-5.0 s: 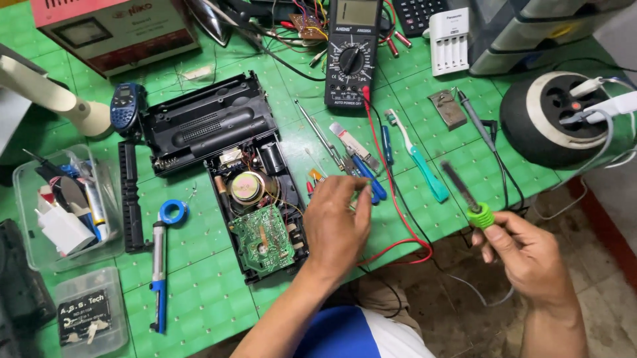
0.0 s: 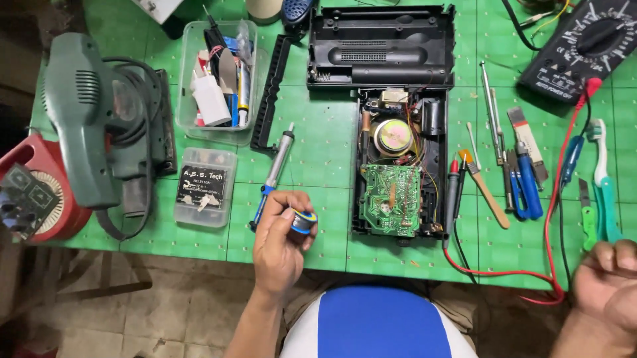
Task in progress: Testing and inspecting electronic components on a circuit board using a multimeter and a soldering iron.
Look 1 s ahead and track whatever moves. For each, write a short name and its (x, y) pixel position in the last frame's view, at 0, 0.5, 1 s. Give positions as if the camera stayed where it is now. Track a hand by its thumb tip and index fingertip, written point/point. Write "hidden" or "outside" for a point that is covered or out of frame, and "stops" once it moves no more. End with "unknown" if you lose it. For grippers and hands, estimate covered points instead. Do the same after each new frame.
blue solder wire spool: (303, 222) (300, 229) (475, 256)
left hand: (292, 212)/(298, 210) (316, 215)/(325, 217) (499, 251)/(503, 252)

